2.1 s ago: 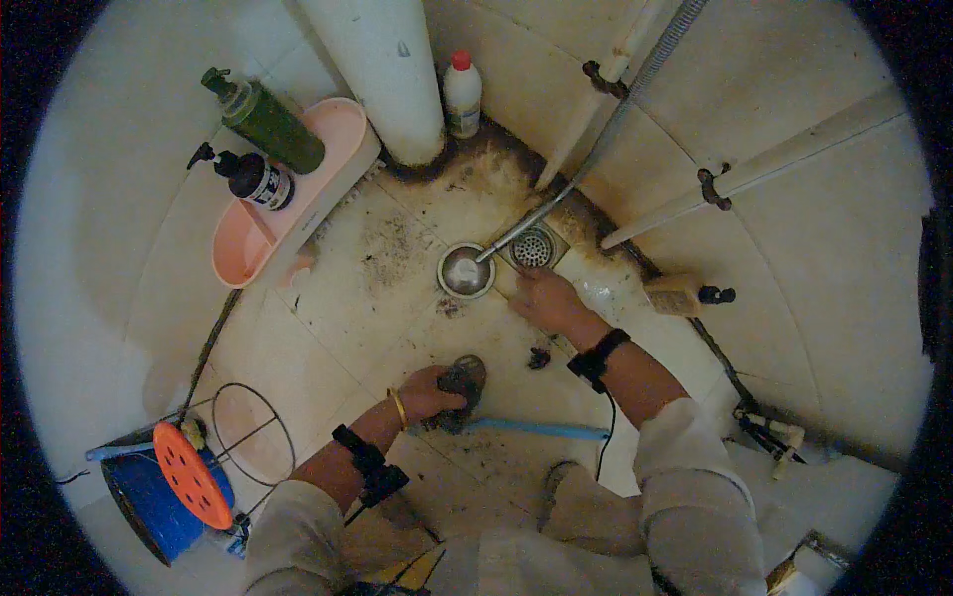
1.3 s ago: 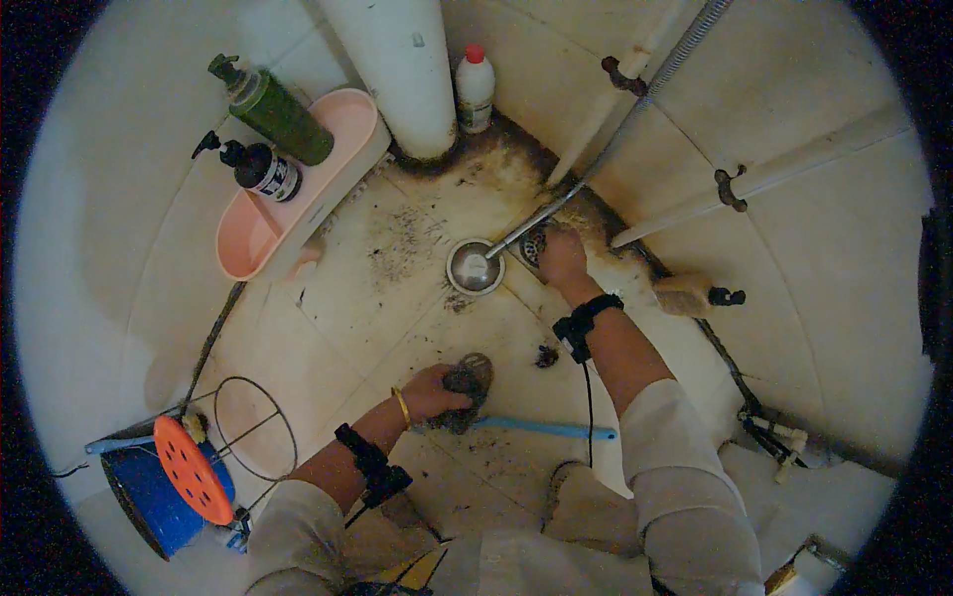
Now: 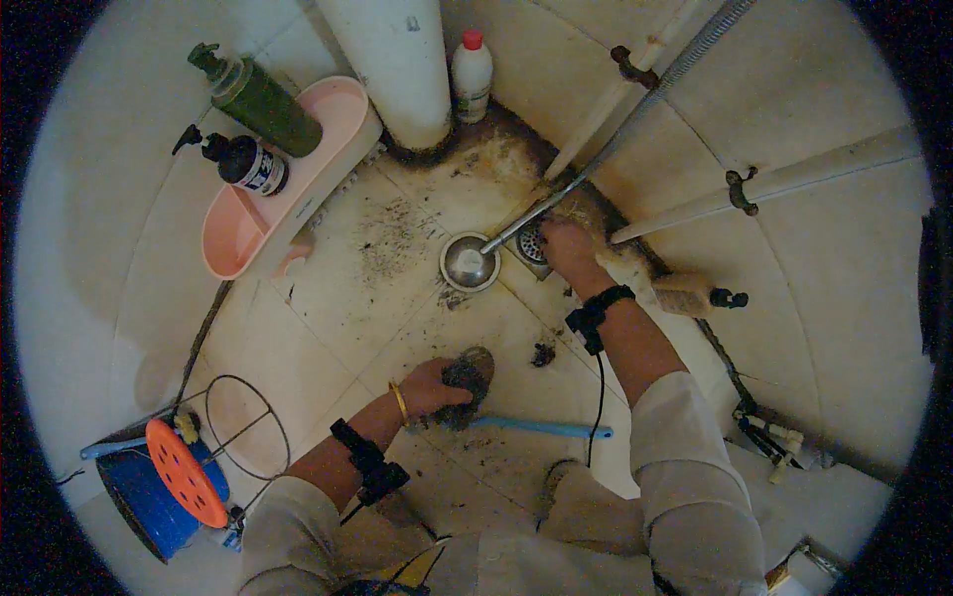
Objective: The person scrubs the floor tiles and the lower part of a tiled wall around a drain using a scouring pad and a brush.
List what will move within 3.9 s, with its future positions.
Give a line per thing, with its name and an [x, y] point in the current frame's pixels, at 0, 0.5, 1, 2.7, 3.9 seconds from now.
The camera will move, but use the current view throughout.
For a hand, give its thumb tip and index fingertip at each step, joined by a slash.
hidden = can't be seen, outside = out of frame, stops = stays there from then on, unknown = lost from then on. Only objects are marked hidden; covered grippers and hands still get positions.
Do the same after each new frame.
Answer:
round slotted metal drain cover: [476, 364] [484, 363] [479, 350] [483, 325] [480, 331]
steel wool scouring pad: [462, 387] [469, 386] [464, 375] [467, 353] [466, 357]
left hand: [470, 396]/[467, 374] [470, 398]/[468, 375] [470, 385]/[466, 359] [477, 361]/[472, 338] [471, 363]/[468, 339]

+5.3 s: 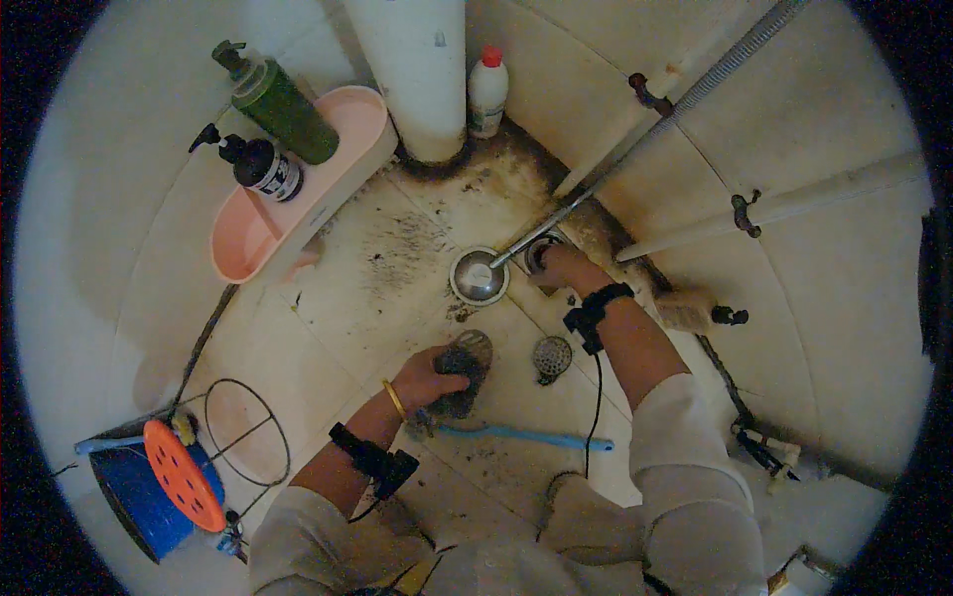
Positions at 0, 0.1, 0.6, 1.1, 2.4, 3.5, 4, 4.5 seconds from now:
round slotted metal drain cover: [474, 347] [471, 348] [479, 349] [478, 352] [518, 322] [545, 254] [551, 253] [550, 270]
steel wool scouring pad: [459, 372] [456, 372] [464, 374] [463, 376] [482, 375] [475, 380] [482, 380] [487, 365]
left hand: [466, 380]/[465, 355] [466, 379]/[463, 355] [472, 382]/[469, 362] [474, 386]/[467, 364] [490, 379]/[486, 333] [485, 384]/[484, 341] [491, 384]/[492, 340] [497, 370]/[496, 343]
right hand: [523, 282]/[547, 267] [534, 284]/[552, 272] [561, 243]/[561, 237] [559, 244]/[555, 239] [531, 317]/[532, 314] [573, 282]/[570, 269] [571, 284]/[555, 260] [547, 318]/[544, 298]

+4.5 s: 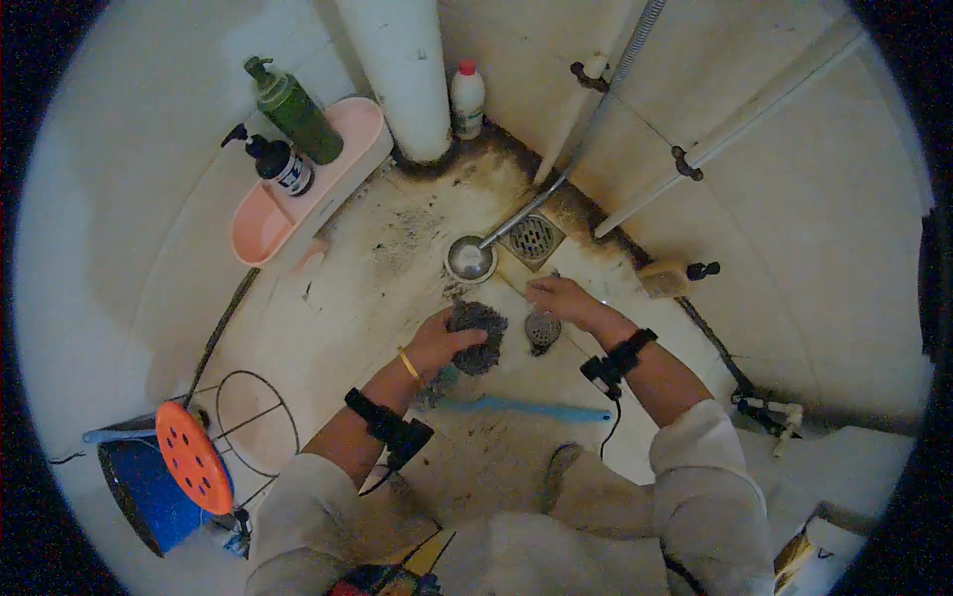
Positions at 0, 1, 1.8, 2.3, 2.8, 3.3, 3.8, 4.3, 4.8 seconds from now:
round perforated metal drain strainer: [542, 328] [537, 318] [544, 233] [532, 236] [530, 235] hidden hidden hidden hidden
steel wool scouring pad: [478, 334] [456, 341] [451, 345] stops
left hand: [486, 336]/[486, 316] [468, 339]/[463, 320] [460, 343]/[458, 325] [463, 346]/[461, 329] [463, 346]/[462, 329] [455, 345]/[459, 332] [454, 351]/[457, 339] unknown
right hand: [533, 295]/[530, 279] [549, 312]/[554, 307] [551, 261]/[552, 245] [541, 272]/[537, 243] [543, 268]/[546, 240] [538, 251]/[534, 225] [518, 248]/[519, 245] [525, 238]/[526, 233] [528, 241]/[530, 235]

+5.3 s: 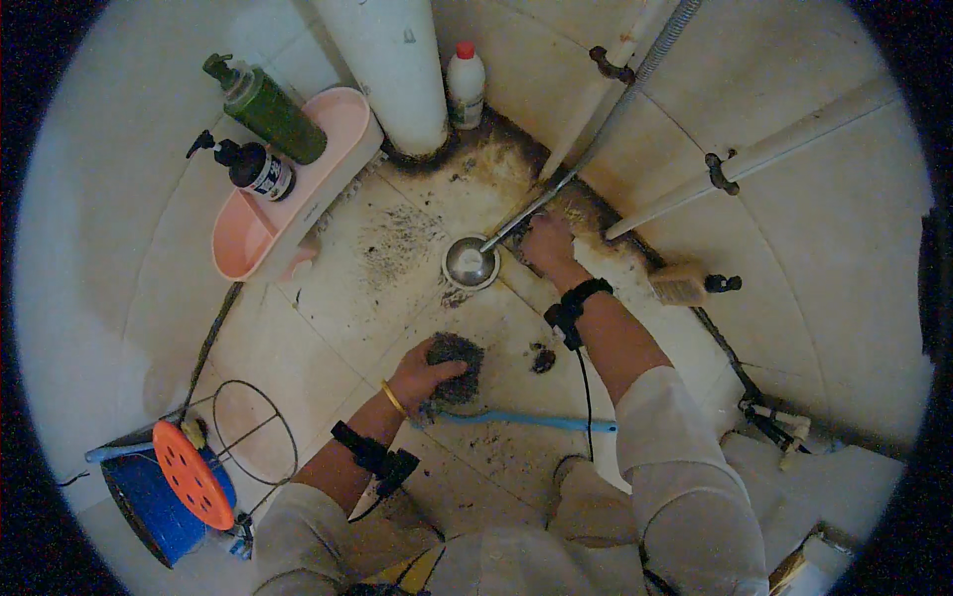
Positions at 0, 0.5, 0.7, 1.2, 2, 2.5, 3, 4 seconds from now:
round perforated metal drain strainer: hidden hidden hidden [595, 255] [569, 269] [548, 275] [559, 249] [527, 239]
round slotted metal drain cover: [521, 242] [521, 242] [521, 242] [521, 242] [521, 242] [545, 232] [516, 307] [499, 316]
steel wool scouring pad: [456, 365] [457, 365] [440, 366] [533, 318] hidden hidden [488, 364] [481, 381]
left hand: [459, 361]/[463, 345] [471, 361]/[473, 343] [450, 359]/[453, 345] [527, 327]/[516, 273] [519, 295]/[515, 259] [513, 289]/[511, 255] [485, 377]/[480, 347] [477, 396]/[480, 371]
right hand: [529, 233]/[530, 222] [554, 224]/[551, 218] [542, 239]/[535, 235] [571, 233]/[560, 238] [563, 256]/[556, 261] [552, 265]/[546, 260] [553, 244]/[555, 236] [502, 332]/[492, 290]

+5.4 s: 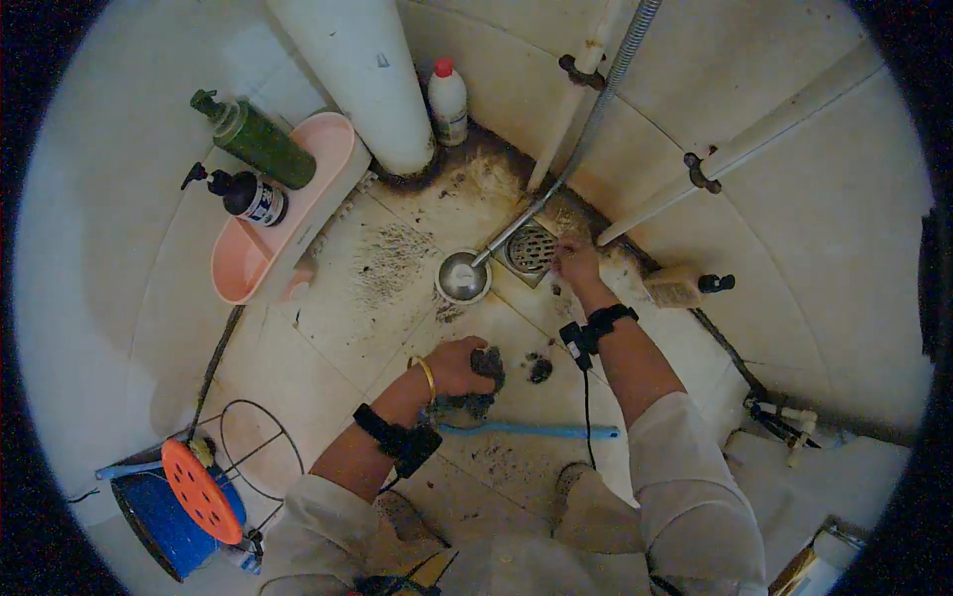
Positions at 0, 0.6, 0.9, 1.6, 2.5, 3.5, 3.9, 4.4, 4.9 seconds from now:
steel wool scouring pad: [485, 372] [485, 373] [481, 374] [477, 369] [374, 372] [533, 370] [680, 351] [633, 313] [659, 324]
dirty grey rag: hidden hidden hidden hidden hidden [500, 392] [467, 385] [457, 398] [447, 397]
left hand: [490, 384]/[485, 344] [493, 389]/[488, 349] [487, 390]/[483, 352] [483, 383]/[477, 346] [388, 373]/[380, 344] [503, 385]/[490, 364] [463, 384]/[462, 365] [451, 395]/[447, 382] [446, 397]/[443, 382]
right hand: [558, 245]/[556, 242] [558, 241]/[560, 238] [551, 242]/[551, 235] [566, 268]/[565, 263] [540, 344]/[539, 338] [534, 388]/[524, 349] [657, 353]/[666, 343] [615, 323]/[626, 297] [651, 331]/[665, 312]

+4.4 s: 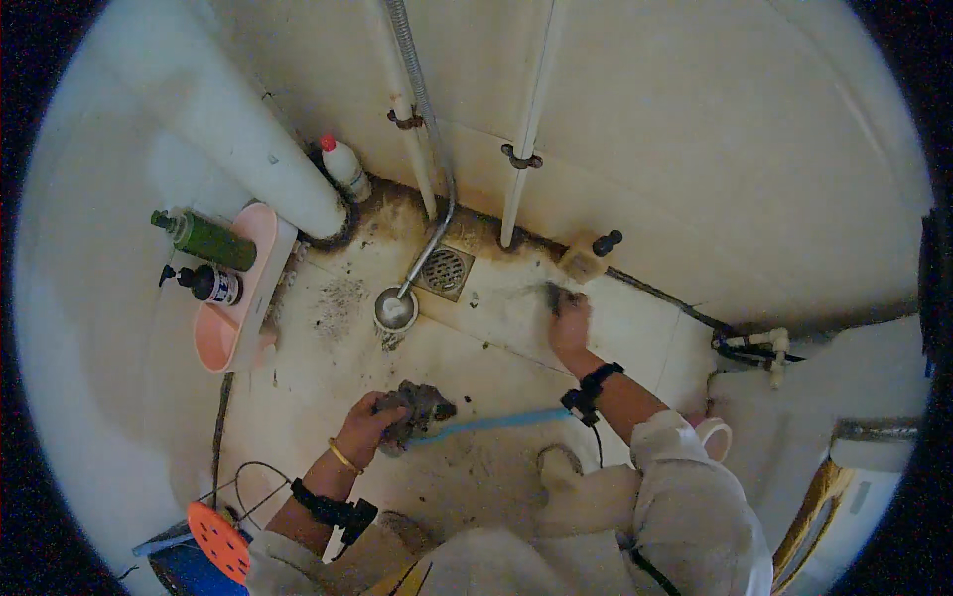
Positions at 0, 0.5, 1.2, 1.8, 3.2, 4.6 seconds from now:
steel wool scouring pad: [560, 298] [589, 300] [665, 309] [598, 296] [572, 277] [528, 261]
dirty grey rag: [412, 411] [404, 411] [534, 402] [560, 385] stops
beige bottle with black pump: [585, 261] [585, 261] [585, 261] [585, 261] [456, 341] [471, 346]
left hand: [403, 408]/[400, 400] [399, 410]/[397, 400] [521, 414]/[509, 393] [556, 365]/[547, 335] [476, 346]/[447, 321] [480, 357]/[455, 329]
right hand: [546, 312]/[549, 286] [583, 309]/[591, 287] [642, 310]/[651, 296] [600, 310]/[602, 297] [577, 279]/[582, 272] [541, 279]/[537, 264]

